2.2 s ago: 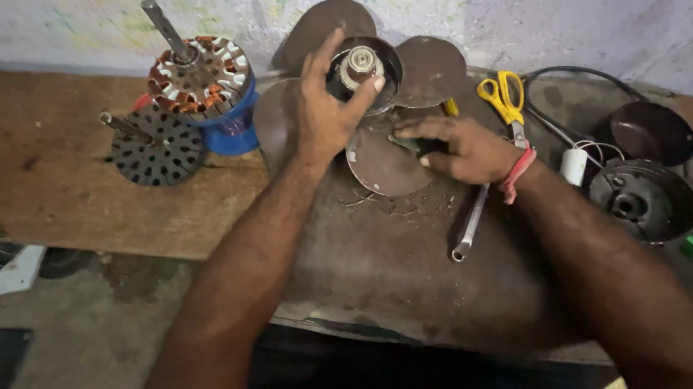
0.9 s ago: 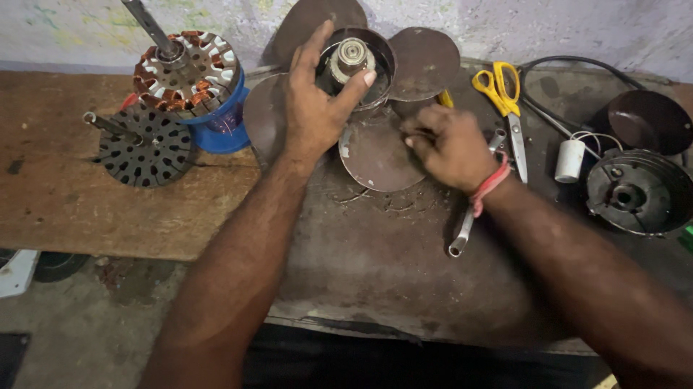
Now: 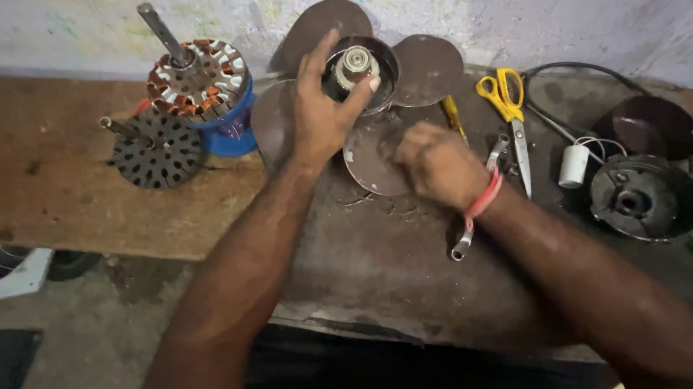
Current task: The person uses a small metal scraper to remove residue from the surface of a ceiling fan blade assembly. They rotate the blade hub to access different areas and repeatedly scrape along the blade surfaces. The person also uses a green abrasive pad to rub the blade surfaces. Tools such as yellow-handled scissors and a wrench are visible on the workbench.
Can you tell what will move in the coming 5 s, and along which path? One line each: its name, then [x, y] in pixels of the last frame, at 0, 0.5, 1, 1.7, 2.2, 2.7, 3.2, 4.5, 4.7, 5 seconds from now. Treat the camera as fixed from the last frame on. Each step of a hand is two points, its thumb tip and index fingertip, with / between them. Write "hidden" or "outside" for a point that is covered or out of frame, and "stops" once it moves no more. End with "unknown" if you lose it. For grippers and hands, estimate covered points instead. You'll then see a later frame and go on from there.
yellow-handled scissors: [514, 119] [514, 119] [514, 119] [514, 119] [514, 119] [514, 119] [514, 119] [515, 107] [550, 58] [500, 115]
right hand: [414, 159]/[399, 149] [410, 154]/[406, 151] [409, 150]/[395, 141] [413, 150]/[401, 140] [418, 183]/[402, 170] [430, 171]/[419, 158] [422, 195]/[414, 181] [511, 117]/[531, 99] [544, 88]/[543, 79] [456, 128]/[468, 116]

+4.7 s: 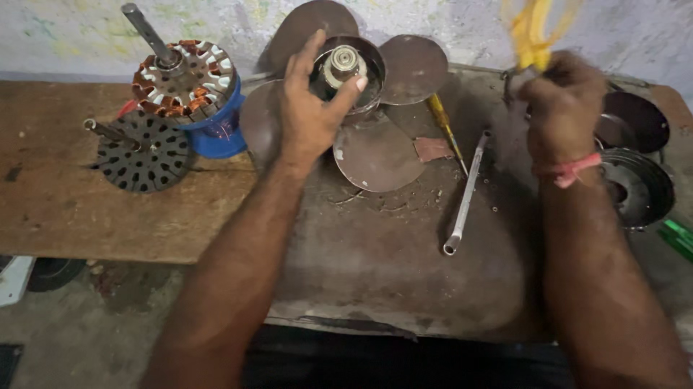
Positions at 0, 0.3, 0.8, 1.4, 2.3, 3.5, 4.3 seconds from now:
yellow-handled scissors: [531, 59] [483, 115] [456, 161] [464, 132] [456, 162] [484, 147] [463, 136]
right hand: [525, 88]/[525, 80] [443, 128]/[454, 117] [408, 149]/[423, 152] [410, 134]/[409, 125] [395, 150]/[390, 138] [413, 158]/[405, 156] [412, 135]/[409, 131]

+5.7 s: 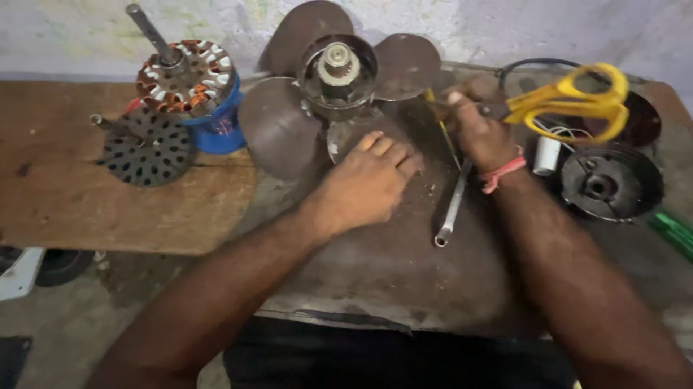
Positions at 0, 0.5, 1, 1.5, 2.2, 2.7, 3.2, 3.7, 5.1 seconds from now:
small green and reddish abrasive pad: hidden [379, 129] [368, 131] [375, 145] hidden hidden hidden hidden hidden
yellow-handled scissors: [518, 110] [499, 109] [484, 118] [481, 120] [479, 123] [471, 123] [470, 124] [470, 125] [458, 129]
left hand: [400, 189]/[417, 162] [371, 114]/[370, 103] [364, 127]/[364, 117] [369, 163]/[372, 145] [362, 155]/[370, 143] [387, 153]/[390, 148] [399, 168]/[396, 163] [404, 182]/[408, 162] [421, 198]/[388, 126]
right hand: [454, 93]/[448, 98] [435, 101]/[423, 106] [420, 125]/[415, 120] [419, 129]/[414, 119] [416, 138]/[416, 121] [419, 135]/[418, 121] [419, 136]/[415, 122] [417, 135]/[415, 121] [409, 134]/[408, 122]

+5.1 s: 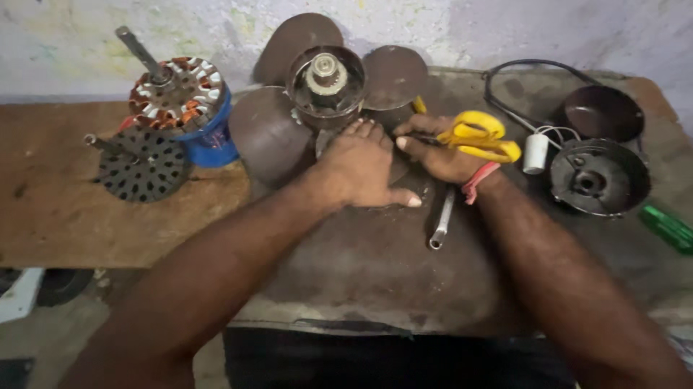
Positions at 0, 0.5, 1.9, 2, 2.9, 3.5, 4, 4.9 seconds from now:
left hand: [415, 207]/[381, 135] [414, 220]/[386, 139] [394, 262]/[371, 166] [417, 235]/[387, 152] [388, 268]/[362, 170] [400, 240]/[374, 150] [400, 253]/[372, 157] [392, 276]/[369, 181]

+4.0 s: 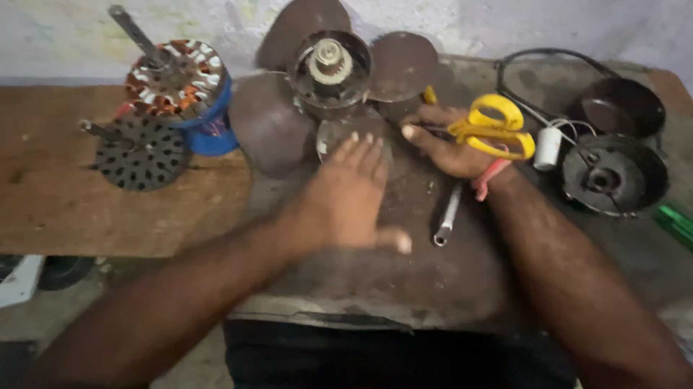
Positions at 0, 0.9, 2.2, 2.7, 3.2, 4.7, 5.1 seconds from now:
small green and reddish abrasive pad: [381, 158] [383, 160] hidden hidden hidden [378, 153] [397, 160]
yellow-handled scissors: [459, 130] [473, 123] [475, 124] [477, 125] [477, 120] [484, 120] [528, 110]
left hand: [406, 244]/[379, 143] [397, 267]/[376, 168] [431, 203]/[394, 124] [431, 210]/[394, 135] [431, 210]/[394, 134] [389, 193]/[386, 171] [433, 194]/[428, 180]
right hand: [408, 132]/[408, 122] [413, 125]/[412, 118] [415, 125]/[413, 119] [417, 126]/[416, 122] [417, 123]/[417, 120] [421, 122]/[419, 123] [459, 85]/[439, 92]

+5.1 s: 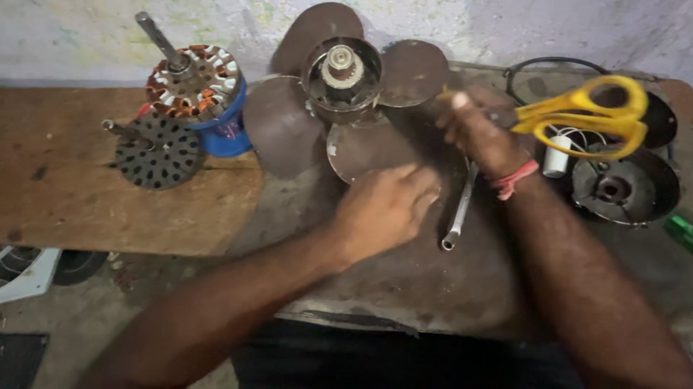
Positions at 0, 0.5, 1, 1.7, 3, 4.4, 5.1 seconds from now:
brown metal fan blade assembly: [342, 89] [342, 88] [342, 90] [359, 92] [361, 96] stops
small green and reddish abrasive pad: [396, 166] [426, 178] stops
yellow-handled scissors: [524, 119] [543, 122] [550, 123] [516, 124] [494, 108] [498, 104] [503, 106]
left hand: [433, 199]/[429, 186] [365, 70]/[299, 41] [368, 62]/[327, 34] [383, 88]/[389, 43] [377, 85]/[367, 61] stops
right hand: [457, 95]/[439, 102] [484, 86]/[474, 85] [489, 88]/[482, 87] [445, 123]/[445, 116] [429, 125]/[423, 112] [431, 119]/[422, 108] [435, 119]/[426, 107]

